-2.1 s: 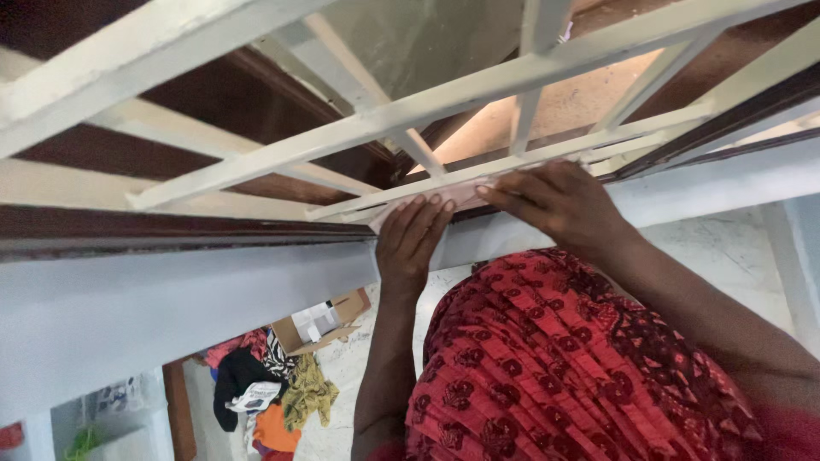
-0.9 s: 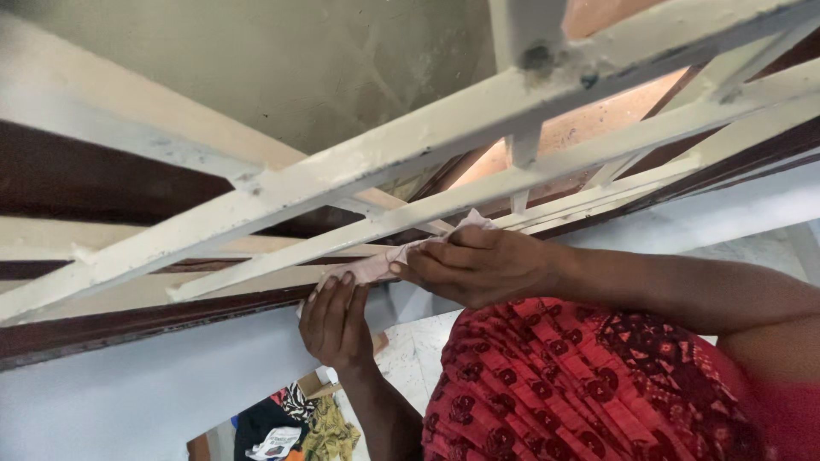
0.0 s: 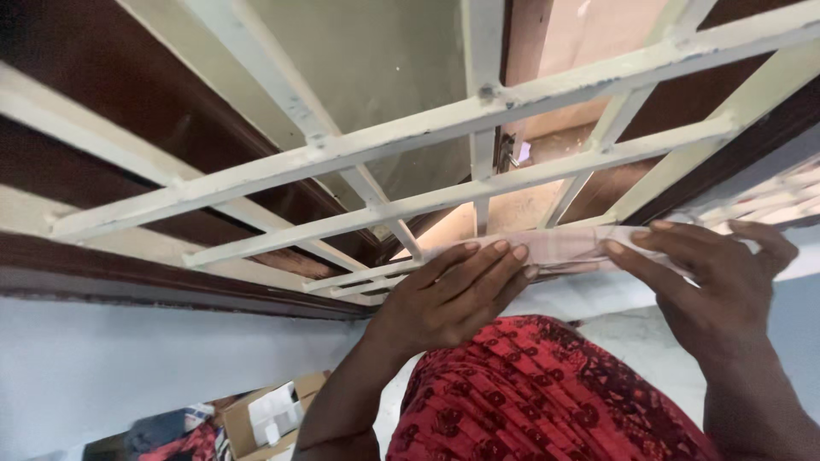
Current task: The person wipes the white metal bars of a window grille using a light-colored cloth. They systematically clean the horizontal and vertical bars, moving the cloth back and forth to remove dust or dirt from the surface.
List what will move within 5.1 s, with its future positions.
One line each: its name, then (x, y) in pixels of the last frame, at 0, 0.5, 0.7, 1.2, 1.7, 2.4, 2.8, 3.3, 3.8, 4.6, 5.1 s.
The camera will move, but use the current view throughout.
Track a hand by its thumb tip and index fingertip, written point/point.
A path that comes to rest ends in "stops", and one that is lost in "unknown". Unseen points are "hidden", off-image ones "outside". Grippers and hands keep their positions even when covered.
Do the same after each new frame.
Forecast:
pale pink folded cloth: (566, 246) (503, 163) (417, 175) (472, 162) (660, 64) (323, 89) (390, 87) (551, 84) (377, 125) (505, 135) (489, 173)
left hand: (502, 279)/(531, 265) (446, 221)/(461, 194) (383, 222)/(373, 213) (422, 213)/(423, 196) (558, 148)/(563, 110) (257, 149)/(242, 135) (333, 147)/(314, 124) (461, 156)/(479, 100) (323, 182)/(314, 142) (432, 175)/(443, 152) (443, 204)/(454, 179)
right hand: (635, 259)/(617, 254) (560, 165)/(555, 164) (492, 181)/(463, 176) (547, 167)/(536, 171) (770, 72)/(761, 82) (455, 98)/(435, 86) (522, 85)/(505, 90) (629, 78)/(632, 88) (466, 124)/(441, 133) (568, 135)/(571, 141) (555, 172)/(539, 172)

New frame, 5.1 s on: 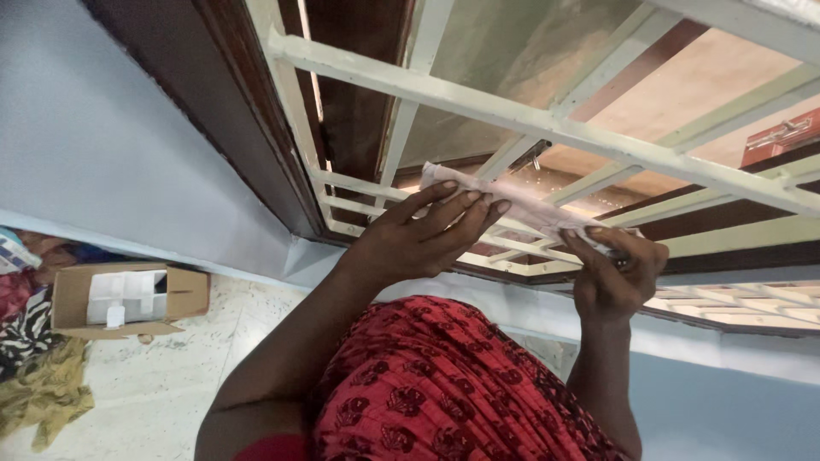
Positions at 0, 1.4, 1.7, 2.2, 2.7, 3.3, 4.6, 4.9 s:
pale pink folded cloth: (528, 213) (493, 226) (481, 237) (406, 218) (502, 240) (547, 236) (573, 212) (564, 219)
left hand: (473, 219)/(506, 203) (441, 236)/(464, 221) (439, 249)/(458, 227) (347, 234)/(362, 208) (438, 257)/(466, 236) (487, 239)/(511, 228) (514, 202)/(536, 202) (502, 213)/(526, 209)
right hand: (577, 240)/(567, 234) (540, 255)/(532, 252) (539, 270)/(517, 254) (459, 250)/(430, 236) (554, 277)/(533, 259) (595, 265)/(581, 255) (612, 245)/(620, 240) (610, 255)/(612, 241)

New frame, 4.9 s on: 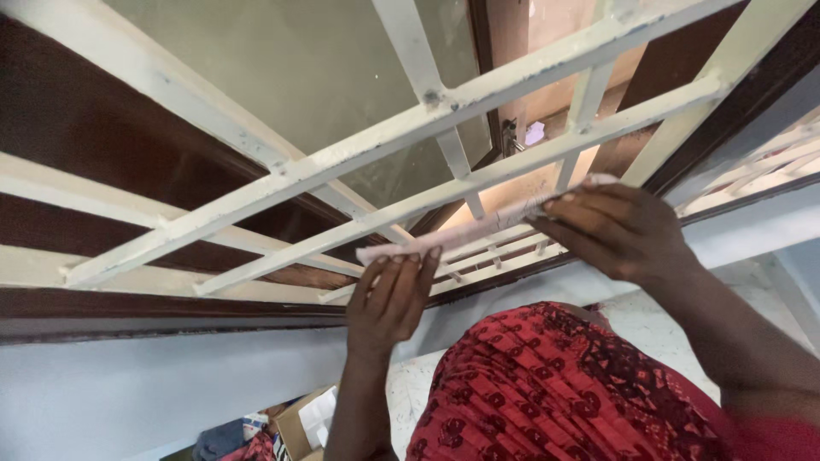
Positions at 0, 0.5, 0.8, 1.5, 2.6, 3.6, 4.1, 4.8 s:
pale pink folded cloth: (480, 229) (482, 242) (488, 204) (441, 199) (307, 273) (417, 127) (191, 260) (547, 72)
left hand: (423, 260)/(437, 247) (421, 276)/(441, 259) (384, 276)/(396, 259) (447, 236)/(450, 213) (332, 301)/(315, 290) (375, 211)/(355, 187) (183, 309)/(139, 309) (481, 160)/(476, 139)
right hand: (551, 226)/(537, 219) (550, 239)/(531, 232) (573, 199)/(572, 201) (510, 197)/(498, 182) (388, 290)/(341, 277) (571, 119)/(528, 125) (344, 234)/(278, 237) (699, 88)/(646, 96)

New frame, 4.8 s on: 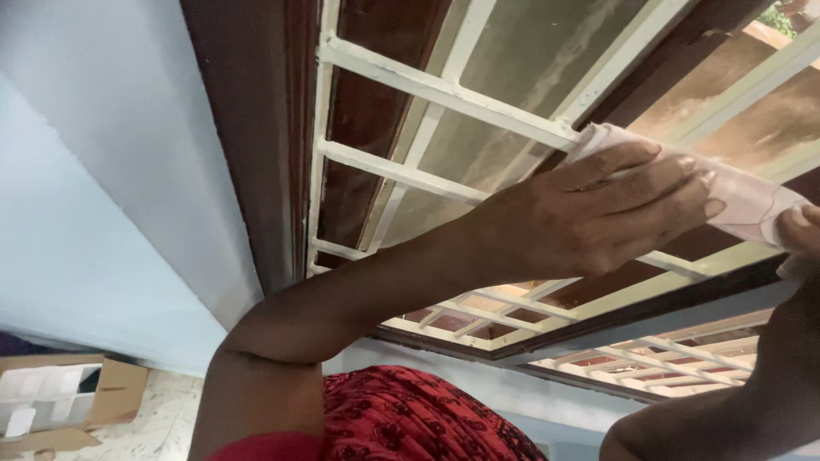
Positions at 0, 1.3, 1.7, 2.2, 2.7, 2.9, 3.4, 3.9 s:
pale pink folded cloth: (737, 199) (517, 224) (593, 260) (552, 264) (487, 226) (527, 247) (582, 254) (581, 252)
left hand: (651, 218)/(705, 198) (477, 228)/(495, 209) (539, 264)/(572, 251) (500, 258)/(519, 254) (431, 226)/(435, 209) (489, 260)/(487, 235) (533, 251)/(557, 244) (552, 234)/(536, 208)
right hand: (776, 254)/(760, 241) (564, 260)/(556, 252) (630, 293)/(625, 293) (593, 289)/(601, 275) (544, 270)/(545, 243) (571, 279)/(573, 267) (612, 282)/(627, 271) (589, 279)/(606, 246)

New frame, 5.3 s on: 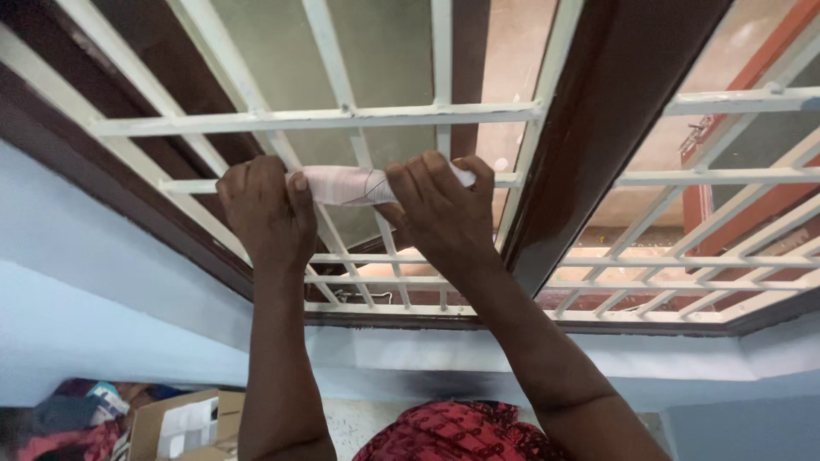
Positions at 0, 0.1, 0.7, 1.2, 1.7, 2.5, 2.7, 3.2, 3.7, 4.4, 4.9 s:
pale pink folded cloth: (359, 186) (349, 189) (347, 203) (350, 197) (355, 203) (363, 201) (362, 201) (354, 198) (231, 107) (418, 140) (282, 130)
left hand: (303, 169)/(286, 178) (295, 174)/(281, 186) (302, 189)/(288, 186) (306, 188)/(291, 184) (320, 195)/(298, 180) (335, 201)/(309, 176) (331, 196)/(302, 171) (303, 212)/(304, 182) (182, 133)/(172, 114) (338, 163)/(330, 123) (231, 142)/(213, 127)
right hand: (373, 200)/(399, 169) (361, 208)/(393, 176) (370, 207)/(391, 193) (374, 205)/(394, 185) (380, 206)/(406, 192) (390, 195)/(410, 185) (389, 197)/(413, 185) (401, 215)/(389, 197) (300, 124)/(274, 102) (502, 161)/(487, 140) (353, 150)/(338, 129)

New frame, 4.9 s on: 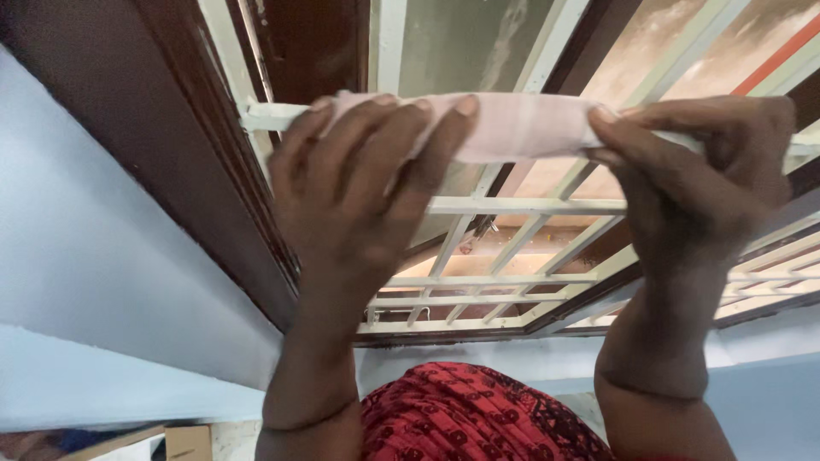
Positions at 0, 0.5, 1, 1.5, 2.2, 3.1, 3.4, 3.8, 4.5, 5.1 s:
pale pink folded cloth: (525, 127) (430, 174) (434, 192) (538, 198) (464, 209) (547, 209) (525, 224) (498, 244) (489, 263) (359, 275)
left hand: (444, 138)/(454, 118) (356, 200)/(368, 171) (390, 216)/(380, 182) (483, 212)/(493, 198) (410, 236)/(413, 216) (490, 229)/(503, 208) (462, 240)/(483, 216) (453, 265)/(470, 240) (444, 280)/(469, 252) (308, 292)/(327, 266)
right hand: (595, 155)/(602, 129) (503, 189)/(484, 182) (522, 221)/(488, 188) (620, 224)/(597, 199) (534, 221)/(515, 209) (617, 214)/(599, 216) (575, 228)/(570, 229) (562, 255)/(552, 247) (535, 276)/(522, 264) (425, 302)/(392, 277)

